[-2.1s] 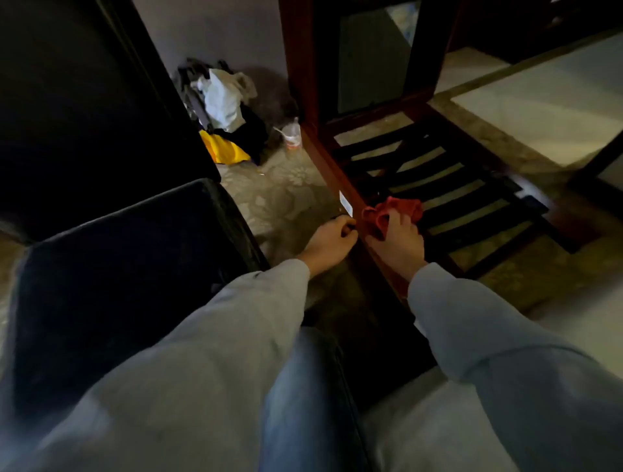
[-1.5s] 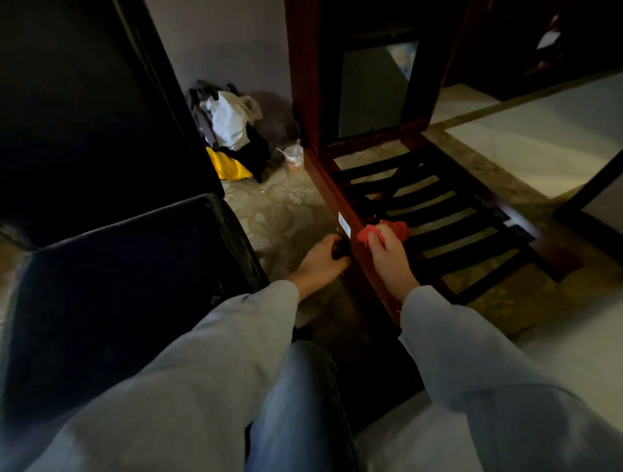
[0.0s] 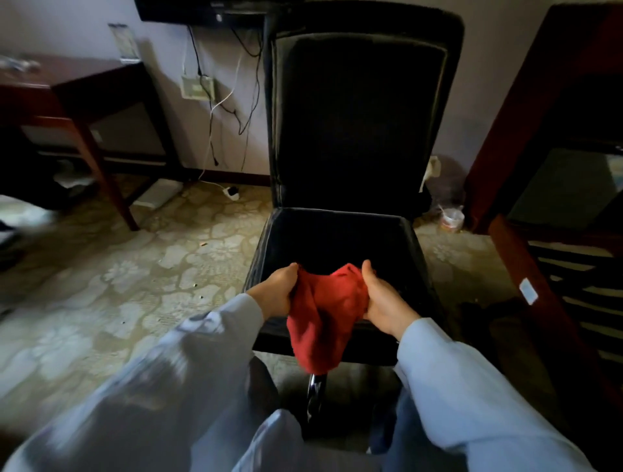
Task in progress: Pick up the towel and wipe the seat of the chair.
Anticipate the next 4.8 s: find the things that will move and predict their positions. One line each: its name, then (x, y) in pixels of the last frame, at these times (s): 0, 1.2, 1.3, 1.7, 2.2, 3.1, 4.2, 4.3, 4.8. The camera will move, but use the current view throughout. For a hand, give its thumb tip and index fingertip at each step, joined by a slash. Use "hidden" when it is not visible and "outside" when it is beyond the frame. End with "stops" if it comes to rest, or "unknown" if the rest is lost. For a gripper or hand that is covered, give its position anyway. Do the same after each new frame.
red towel: (324, 313) (315, 293) (313, 296) (303, 284) (267, 289) (244, 296) (227, 285) (225, 276) (239, 276)
black swivel chair: (346, 224) (346, 224) (346, 224) (346, 224) (346, 224) (339, 234) (317, 238) stops
left hand: (299, 263)/(318, 275) (291, 268)/(287, 276) (292, 265)/(287, 274) (321, 286)/(306, 260) (267, 283)/(263, 273) (246, 279)/(247, 279) (226, 272)/(227, 276) (226, 271)/(229, 273) (243, 271)/(245, 271)
right hand: (361, 259)/(340, 274) (346, 272)/(343, 276) (340, 269)/(335, 272) (330, 253)/(296, 262) (296, 286)/(290, 284) (301, 313)/(304, 294) (299, 279)/(296, 266) (295, 276)/(292, 262) (291, 275)/(290, 262)

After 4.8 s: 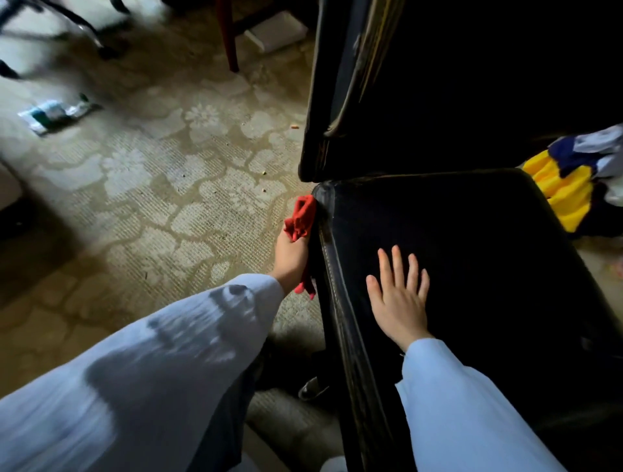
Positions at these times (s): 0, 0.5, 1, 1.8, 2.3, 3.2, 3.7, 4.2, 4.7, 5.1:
red towel: (302, 226) (314, 291) (319, 174) (343, 235) (328, 154) (342, 211) (316, 197) (338, 227) (349, 215) (348, 208)
black swivel chair: (438, 219) (443, 218) (445, 214) (444, 214) (444, 211) (445, 217) (445, 218) (448, 220) (454, 222) (454, 226)
left hand: (310, 223)/(313, 222) (335, 284)/(338, 274) (318, 181)/(323, 162) (342, 239)/(344, 232) (334, 167)/(334, 136) (342, 225)/(341, 215) (321, 198)/(322, 190) (355, 235)/(360, 221) (356, 209)/(347, 214) (378, 217)/(376, 204)
right hand: (373, 280)/(382, 247) (367, 270)/(383, 245) (370, 272)/(384, 243) (368, 269)/(384, 240) (369, 268)/(383, 239) (368, 259)/(385, 236) (381, 270)/(386, 244) (398, 304)/(403, 267) (413, 310)/(411, 281) (409, 306)/(408, 286)

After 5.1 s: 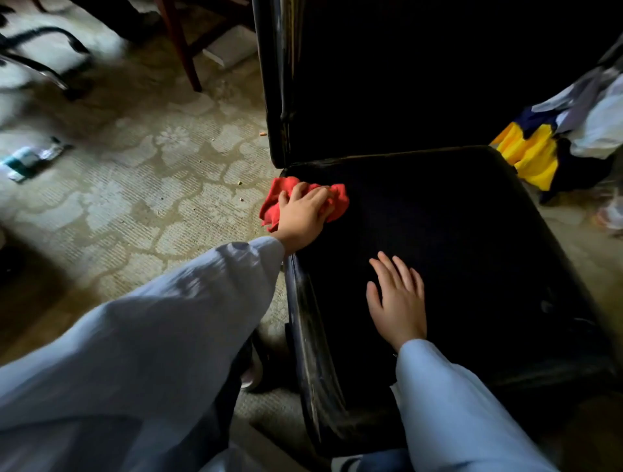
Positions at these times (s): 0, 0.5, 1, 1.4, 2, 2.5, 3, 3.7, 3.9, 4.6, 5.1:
red towel: (304, 200) (312, 282) (250, 275) (280, 273) (281, 330) (267, 210) (309, 192) (288, 266) (282, 318) (309, 210) (312, 275)
black swivel chair: (409, 200) (406, 196) (400, 200) (393, 200) (400, 200) (420, 199) (418, 201) (415, 198) (413, 197) (415, 195) (414, 201)
left hand: (332, 203)/(331, 191) (343, 310)/(346, 294) (248, 243)/(250, 236) (281, 279)/(284, 269) (286, 321)/(291, 324) (269, 195)/(269, 198) (321, 215)/(316, 199) (289, 292)/(294, 263) (277, 345)/(290, 310) (337, 236)/(333, 212) (332, 319)/(333, 300)
right hand: (372, 281)/(372, 263) (369, 285)/(370, 272) (368, 322)/(374, 287) (355, 335)/(369, 292) (346, 319)/(364, 286) (323, 293)/(348, 263) (323, 286)/(345, 256) (330, 299)/(349, 265) (335, 305)/(353, 270) (338, 308)/(356, 274) (345, 320)/(368, 277)

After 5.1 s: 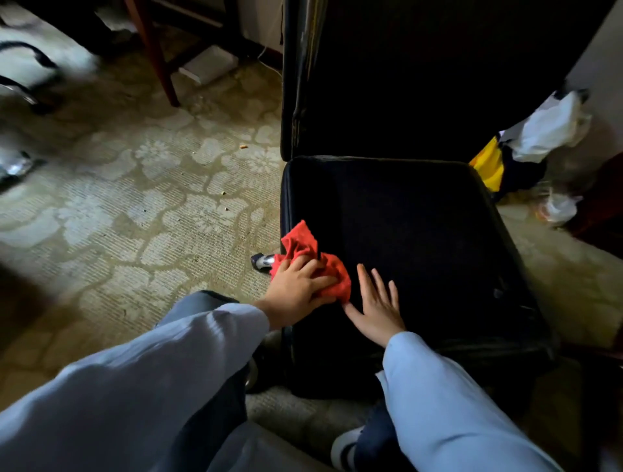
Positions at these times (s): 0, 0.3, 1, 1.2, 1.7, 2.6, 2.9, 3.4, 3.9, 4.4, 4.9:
red towel: (311, 263) (325, 272) (330, 268) (332, 297) (255, 306) (298, 313) (309, 356) (254, 285) (290, 286) (302, 321) (330, 359)
black swivel chair: (394, 195) (392, 196) (391, 202) (391, 205) (391, 218) (381, 209) (383, 209) (389, 211) (396, 211) (398, 212) (402, 214)
left hand: (332, 299)/(331, 285) (332, 283)/(333, 258) (359, 285)/(357, 272) (355, 321)/(366, 302) (258, 285)/(262, 282) (305, 332)/(304, 307) (320, 372)/(321, 351) (262, 297)/(268, 284) (300, 298)/(298, 277) (316, 335)/(313, 311) (334, 372)/(330, 356)
right hand: (343, 301)/(360, 262) (352, 338)/(364, 279) (359, 335)/(378, 290) (361, 336)/(380, 292) (347, 410)/(367, 339) (351, 391)/(371, 333) (348, 387)/(366, 333) (324, 378)/(343, 322) (352, 384)/(369, 327) (362, 376)/(366, 324) (370, 380)/(384, 328)

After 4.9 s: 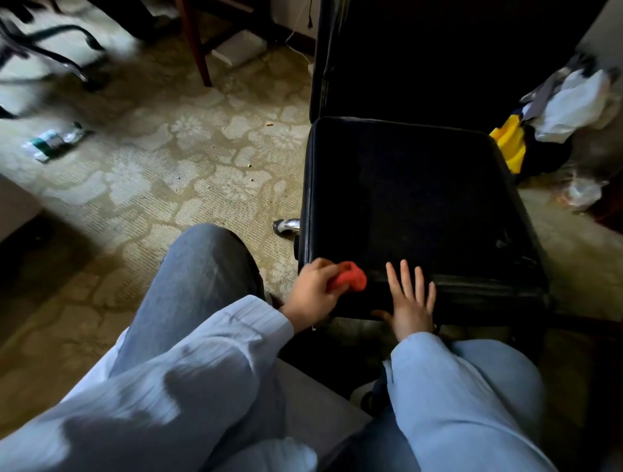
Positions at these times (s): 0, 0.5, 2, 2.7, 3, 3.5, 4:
red towel: (344, 277) (314, 226) (336, 213) (361, 190) (337, 189) (375, 260) (303, 225)
black swivel chair: (414, 158) (416, 156) (419, 153) (422, 153) stops
left hand: (347, 284)/(343, 278) (324, 234)/(319, 223) (365, 214)/(358, 201) (369, 196)/(362, 186) (357, 188)/(351, 179) (391, 293)/(402, 273) (313, 231)/(312, 215)
right hand: (378, 306)/(392, 259) (369, 306)/(402, 259) (358, 299)/(404, 258) (408, 291)/(452, 258) (403, 294)/(445, 261) stops

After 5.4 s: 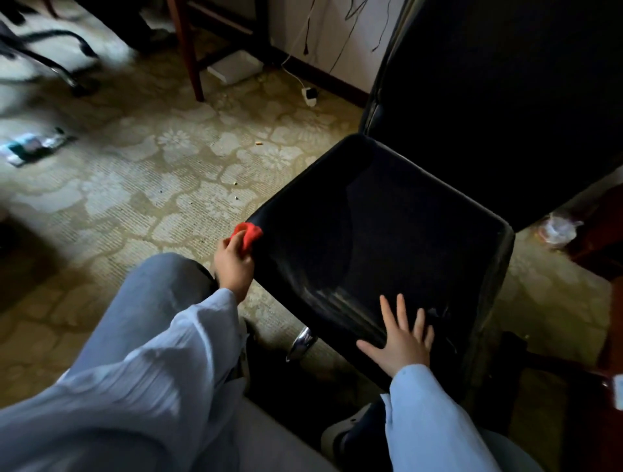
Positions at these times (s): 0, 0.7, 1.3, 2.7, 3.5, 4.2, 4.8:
red towel: (245, 236) (296, 274) (241, 237) (320, 281) (319, 235) (337, 293) (314, 219)
black swivel chair: (423, 200) (425, 204) (424, 206) (434, 209) (453, 223) (454, 225) (460, 234)
left hand: (251, 245)/(247, 230) (295, 279)/(293, 262) (245, 251)/(243, 229) (321, 293)/(324, 267) (319, 242)/(325, 231) (349, 303)/(365, 287) (314, 230)/(318, 206)
right hand: (358, 338)/(384, 292) (351, 342)/(380, 294) (350, 341)/(380, 293) (392, 359)/(441, 329) (405, 349)/(414, 327) (382, 342)/(406, 316) (380, 334)/(389, 313)

